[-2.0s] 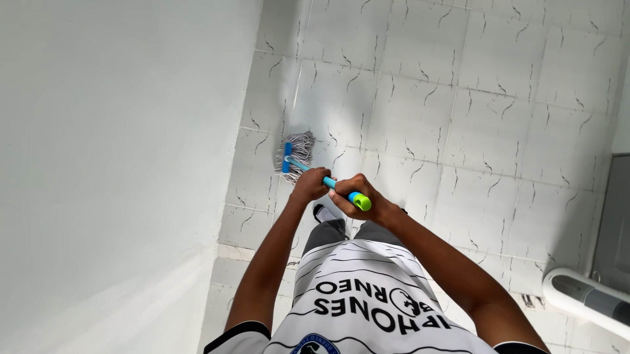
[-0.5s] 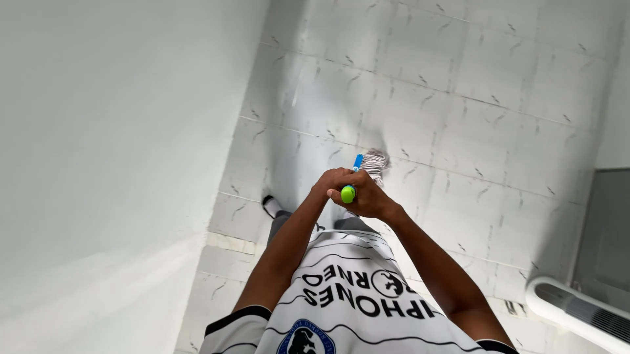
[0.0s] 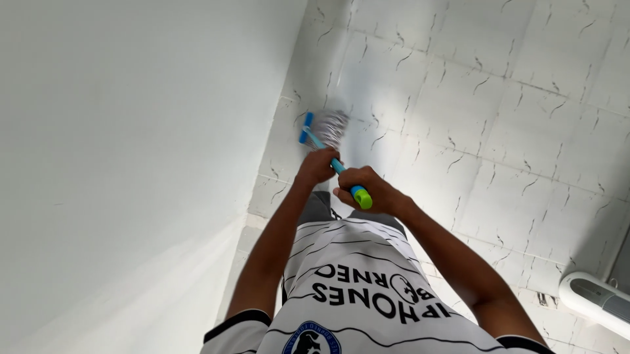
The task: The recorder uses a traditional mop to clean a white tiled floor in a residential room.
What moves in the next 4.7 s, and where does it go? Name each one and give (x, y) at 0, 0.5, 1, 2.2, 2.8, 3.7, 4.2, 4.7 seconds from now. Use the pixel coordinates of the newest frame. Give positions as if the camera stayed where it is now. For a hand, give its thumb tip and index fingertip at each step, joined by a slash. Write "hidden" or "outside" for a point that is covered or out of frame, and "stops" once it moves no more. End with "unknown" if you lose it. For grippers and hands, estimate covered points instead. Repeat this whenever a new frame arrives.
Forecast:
string mop with blue handle: (321, 146) (295, 146) (273, 140) (273, 114) (259, 166) (291, 115) (292, 125) (286, 156)
left hand: (341, 168)/(339, 163) (287, 166)/(290, 153) (314, 183)/(308, 174) (290, 147)/(290, 166) (322, 175)/(314, 189) (319, 166)/(306, 185) (319, 178)/(312, 196) (314, 199)/(303, 214)
right hand: (336, 194)/(352, 195) (300, 170)/(306, 167) (283, 168)/(280, 160) (287, 146)/(286, 144) (275, 185)/(272, 179) (300, 147)/(306, 140) (299, 155)/(304, 151) (291, 187)/(299, 182)

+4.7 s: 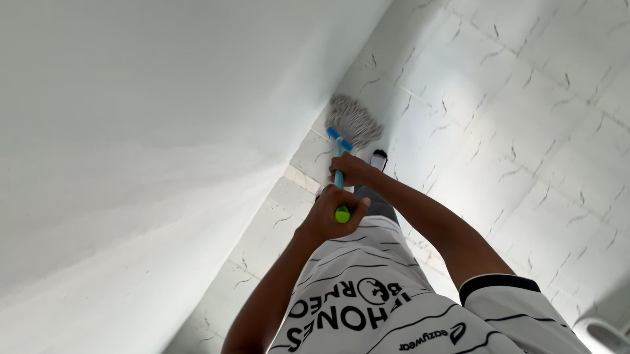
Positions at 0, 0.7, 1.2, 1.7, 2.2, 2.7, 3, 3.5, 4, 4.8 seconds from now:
string mop with blue handle: (341, 150) (340, 175) (383, 185) (360, 168) (336, 148) (349, 152) (360, 158) (440, 186) (518, 227) (450, 157)
left hand: (365, 204)/(349, 215) (386, 215)/(370, 210) (408, 205)/(400, 199) (373, 187)/(370, 179) (344, 170)/(342, 163) (353, 184)/(358, 176) (361, 182)/(360, 174) (427, 210)/(429, 201) (494, 239)/(483, 233) (428, 195)/(430, 182)
right hand: (330, 180)/(338, 178) (343, 185)/(348, 167) (424, 233)/(413, 217) (376, 200)/(388, 194) (346, 179)/(351, 171) (359, 178)/(354, 179) (371, 186)/(374, 193) (450, 209)/(452, 211) (496, 234)/(500, 242) (491, 194)/(487, 199)

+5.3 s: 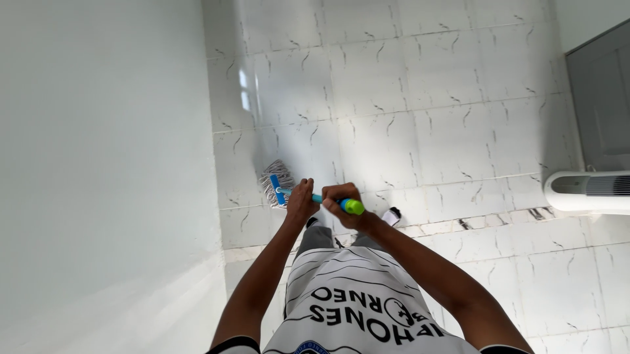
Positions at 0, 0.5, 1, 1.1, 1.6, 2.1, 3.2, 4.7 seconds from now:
string mop with blue handle: (295, 194) (359, 182) (416, 175) (415, 177) (375, 182) (336, 203) (509, 217) (498, 265)
left hand: (315, 202)/(311, 187) (368, 194)/(361, 185) (407, 187)/(401, 178) (406, 188)/(402, 178) (379, 192)/(373, 188) (343, 205)/(341, 201) (493, 232)/(492, 224) (462, 269)/(463, 263)
right hand: (323, 203)/(334, 208) (367, 203)/(377, 209) (401, 206)/(400, 204) (403, 205)/(400, 205) (381, 226)/(389, 216) (363, 223)/(378, 228) (525, 257)/(528, 260) (575, 317)/(547, 330)

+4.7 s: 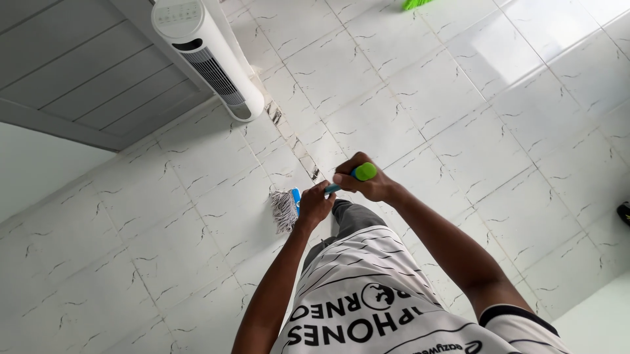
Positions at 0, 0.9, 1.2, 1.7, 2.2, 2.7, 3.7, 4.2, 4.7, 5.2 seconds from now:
string mop with blue handle: (315, 195) (189, 217) (182, 244) (211, 202) (202, 95) (213, 94) (233, 117) (194, 39) (199, 38) (193, 22)
left hand: (335, 193)/(330, 190) (217, 201)/(209, 200) (209, 222)/(204, 225) (228, 190)/(225, 190) (243, 99)/(235, 98) (237, 92)/(231, 96) (242, 106)/(239, 109) (234, 40)/(224, 42) (188, 20)/(174, 22) (221, 27)/(228, 41)
right hand: (334, 177)/(355, 189) (149, 235)/(147, 224) (133, 256)/(157, 240) (178, 205)/(192, 200) (193, 115)/(207, 105) (196, 74)/(207, 64) (220, 87)/(220, 85) (201, 38)/(204, 37) (215, 63)/(216, 54) (239, 63)/(229, 61)

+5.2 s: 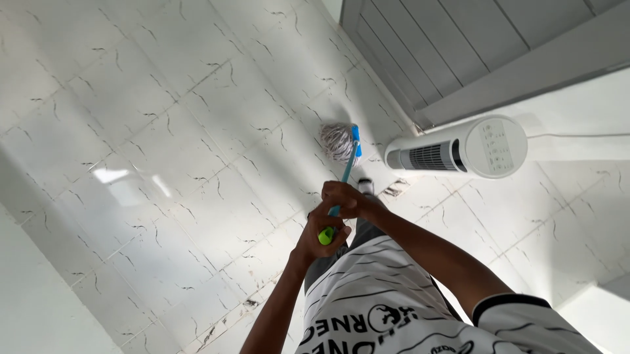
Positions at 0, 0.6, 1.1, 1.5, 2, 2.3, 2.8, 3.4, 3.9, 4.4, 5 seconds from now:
string mop with blue handle: (345, 176) (380, 155) (421, 93) (429, 113) (421, 95) (419, 127) (405, 160) (340, 203) (376, 166) (389, 193) (426, 209)
left hand: (348, 230)/(339, 236) (407, 190)/(394, 201) (455, 140)/(446, 153) (456, 130)/(447, 149) (457, 120)/(453, 140) (430, 131)/(426, 142) (401, 193)/(390, 195) (392, 235)/(383, 247) (411, 211)/(402, 230) (458, 204)/(450, 225) (490, 239)/(484, 261)
right hand: (331, 212)/(329, 201) (366, 172)/(367, 167) (395, 126)/(400, 121) (403, 145)/(409, 138) (391, 125)/(400, 123) (392, 141)/(403, 138) (381, 174)/(387, 173) (326, 223)/(336, 218) (359, 188)/(368, 185) (372, 211)/(375, 201) (395, 213)/(406, 213)

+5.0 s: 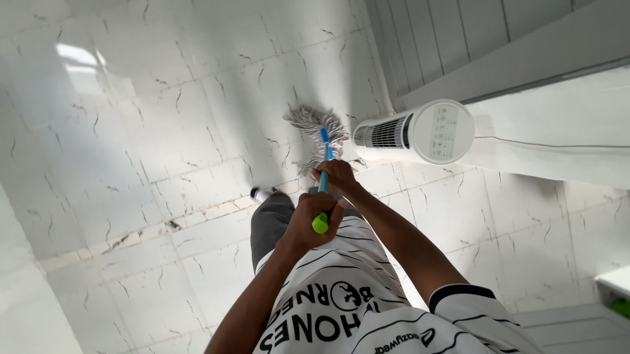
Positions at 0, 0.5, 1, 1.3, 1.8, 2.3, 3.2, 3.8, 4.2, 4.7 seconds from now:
string mop with blue handle: (326, 169) (291, 180) (149, 232) (174, 221) (223, 180) (131, 216) (150, 198) (132, 219) (188, 198) (244, 180)
left hand: (345, 204)/(332, 222) (282, 214)/(272, 237) (165, 266)/(164, 275) (147, 266)/(149, 279) (189, 215)/(192, 225) (157, 227)/(159, 235) (113, 229)/(115, 230) (92, 266)/(98, 256) (139, 266)/(140, 244) (162, 223)/(170, 215)
right hand: (309, 170)/(321, 176) (288, 185)/(299, 187) (175, 232)/(188, 227) (196, 217)/(209, 214) (240, 179)/(248, 174) (158, 221)/(170, 215) (168, 203)/(182, 198) (168, 224)/(162, 212) (199, 214)/(189, 208) (249, 176)/(251, 176)

